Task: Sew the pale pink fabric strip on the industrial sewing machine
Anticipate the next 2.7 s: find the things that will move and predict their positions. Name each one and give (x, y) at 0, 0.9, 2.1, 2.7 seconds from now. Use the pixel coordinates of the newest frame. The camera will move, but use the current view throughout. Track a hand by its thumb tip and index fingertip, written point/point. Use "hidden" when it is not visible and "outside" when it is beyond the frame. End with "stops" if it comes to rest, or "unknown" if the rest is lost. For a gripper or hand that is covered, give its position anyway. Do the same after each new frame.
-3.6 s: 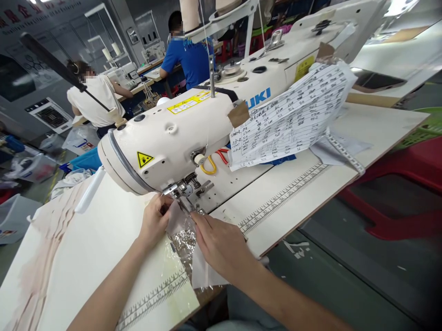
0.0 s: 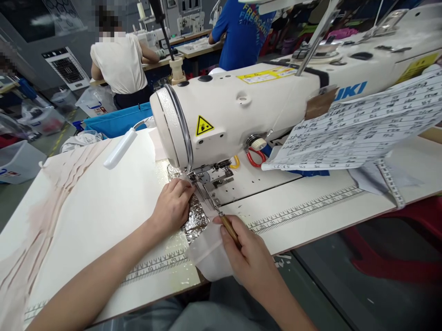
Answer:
pale pink fabric piece: (211, 244) (201, 235) (186, 240) (183, 241)
wooden-handled awl: (226, 223) (216, 225) hidden hidden
left hand: (186, 195)/(198, 188) (188, 198)/(196, 188) (178, 247)/(190, 231) (201, 302)/(204, 280)
right hand: (224, 227)/(214, 224) (215, 228)/(206, 219) (222, 286)/(209, 282) (223, 317)/(210, 318)

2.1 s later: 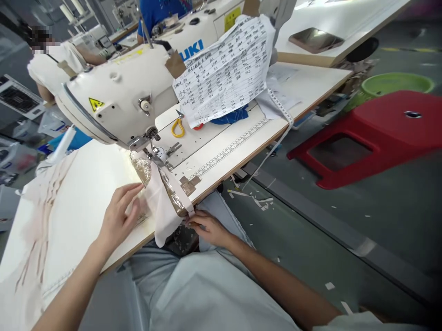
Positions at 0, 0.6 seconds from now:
left hand: (138, 200)/(146, 188) (188, 245)/(189, 231)
right hand: (196, 226)/(185, 227) (199, 244)/(189, 247)

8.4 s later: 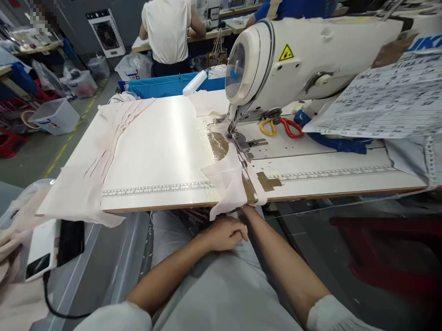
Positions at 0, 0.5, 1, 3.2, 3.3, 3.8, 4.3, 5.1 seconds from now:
pale pink fabric piece: (228, 179) (228, 179) (232, 183) (234, 187) (232, 184) (221, 185) (217, 172) (226, 172)
wooden-handled awl: hidden hidden (293, 218) hidden (268, 178) (266, 184) (243, 190) (269, 161)
left hand: (236, 231)/(245, 239) (221, 218)/(229, 219) (227, 159)/(235, 158) (215, 114)/(220, 112) (214, 126)/(220, 124) (230, 141)/(232, 143) (231, 138)/(234, 138) (234, 136)/(232, 141)

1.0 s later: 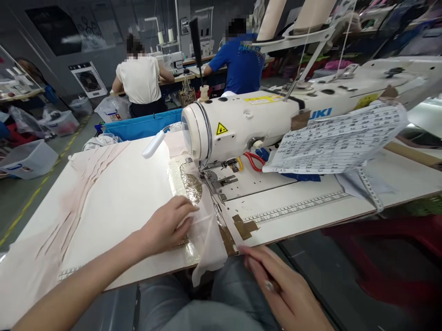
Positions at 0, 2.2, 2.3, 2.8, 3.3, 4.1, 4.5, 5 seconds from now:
pale pink fabric piece: (207, 234) (213, 231) (208, 232) (197, 236) (192, 219) (201, 217) (194, 212) (193, 212)
wooden-handled awl: (266, 282) hidden (233, 239) (223, 265) (209, 259) (233, 211) (221, 195) (221, 193)
narrow pink binding tape: (230, 225) (226, 216) stops
left hand: (192, 218)/(201, 213) (183, 158)/(187, 156) (183, 171)/(187, 169) (199, 185)/(202, 186) (199, 182)/(203, 181) (202, 181)/(201, 185) stops

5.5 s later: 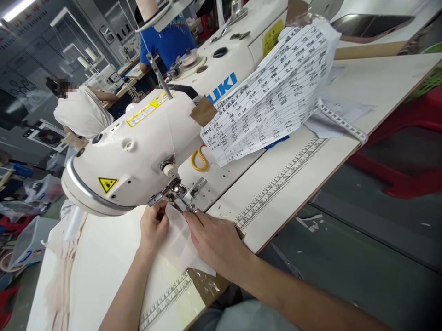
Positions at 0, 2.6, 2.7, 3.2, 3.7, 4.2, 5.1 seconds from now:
pale pink fabric piece: (177, 243) (190, 273) (190, 275) (187, 270) (180, 255) (179, 245) (150, 217)
wooden-handled awl: (191, 211) (225, 271) (223, 269) (208, 257) (197, 246) (197, 246) (218, 233)
left hand: (164, 212)/(167, 207) (181, 232)/(177, 213) (182, 233)/(178, 213) (184, 238)/(181, 216) (178, 230)/(175, 210) (176, 232)/(177, 215) (185, 240)/(183, 218)
right hand: (196, 225)/(186, 216) (227, 277)/(213, 259) (225, 275)/(211, 259) (214, 263)/(200, 250) (203, 251)/(192, 241) (202, 252)/(192, 243) (217, 239)/(212, 230)

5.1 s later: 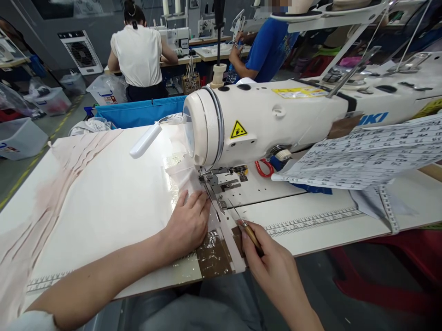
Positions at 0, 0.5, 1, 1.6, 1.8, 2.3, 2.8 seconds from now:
pale pink fabric piece: (188, 182) (185, 176) (182, 170) (179, 162) (178, 163) (179, 159) (176, 158)
wooden-handled awl: (247, 230) (248, 230) (247, 231) (214, 221) (212, 215) (210, 198) hidden
narrow pink binding tape: (231, 244) (231, 244) (231, 244) (212, 204) (212, 201) hidden hidden
left hand: (207, 219)/(211, 200) (209, 219)/(211, 200) (209, 217)/(211, 197) (202, 203)/(203, 191) (200, 201)/(203, 191) (198, 198)/(202, 186) (168, 194)/(170, 180)
right hand: (247, 234)/(238, 225) (247, 235)/(239, 224) (244, 235)/(240, 220) (210, 221)/(204, 213) (208, 217)/(203, 209) (209, 215)/(203, 204) (208, 231)/(202, 213)

